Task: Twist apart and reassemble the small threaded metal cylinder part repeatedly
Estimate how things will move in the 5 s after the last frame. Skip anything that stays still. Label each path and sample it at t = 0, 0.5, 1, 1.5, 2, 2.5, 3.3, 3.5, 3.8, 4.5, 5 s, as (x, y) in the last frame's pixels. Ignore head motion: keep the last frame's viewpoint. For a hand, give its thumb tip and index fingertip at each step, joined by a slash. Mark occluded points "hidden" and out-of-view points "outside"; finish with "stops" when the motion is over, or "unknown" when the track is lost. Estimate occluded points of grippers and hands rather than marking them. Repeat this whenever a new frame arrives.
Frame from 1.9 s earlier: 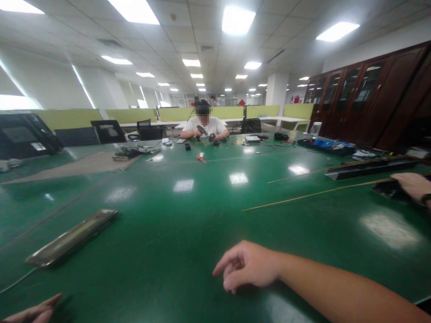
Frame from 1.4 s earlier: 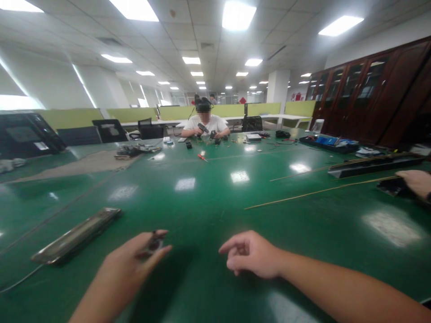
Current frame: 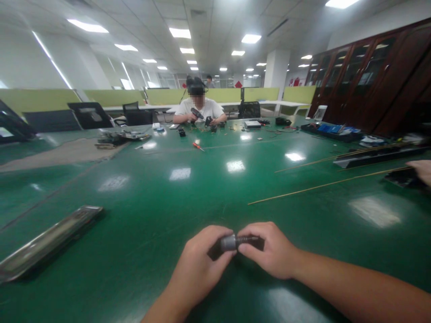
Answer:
gray metal cylinder sleeve: (228, 243) (228, 242) (227, 241) (227, 241) (227, 241) (225, 238) (225, 237) (224, 237) stops
left hand: (229, 249)/(233, 238) (230, 249)/(233, 236) (231, 249)/(232, 235) (232, 249)/(232, 234) (232, 250)/(228, 227) (232, 248)/(227, 225) (231, 246)/(226, 224) (231, 245)/(226, 224) (231, 245)/(226, 224) (229, 245)/(226, 230) (228, 243)/(223, 228)
right hand: (239, 248)/(237, 247) (239, 245)/(237, 246) (239, 245)/(238, 246) (239, 244)/(238, 244) (241, 243)/(240, 245) (241, 242)/(241, 243) (242, 241)/(242, 241) stops

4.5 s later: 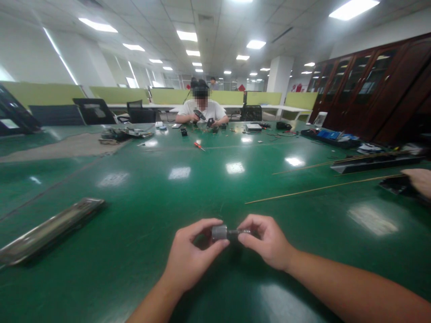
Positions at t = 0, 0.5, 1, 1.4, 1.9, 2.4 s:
gray metal cylinder sleeve: (220, 232) (218, 232) (215, 231) (213, 229) (212, 229) (202, 222)
left hand: (225, 240)/(223, 226) (224, 239)/(220, 224) (221, 238)/(217, 224) (219, 236)/(216, 223) (218, 235)/(215, 222) (210, 225)/(209, 213)

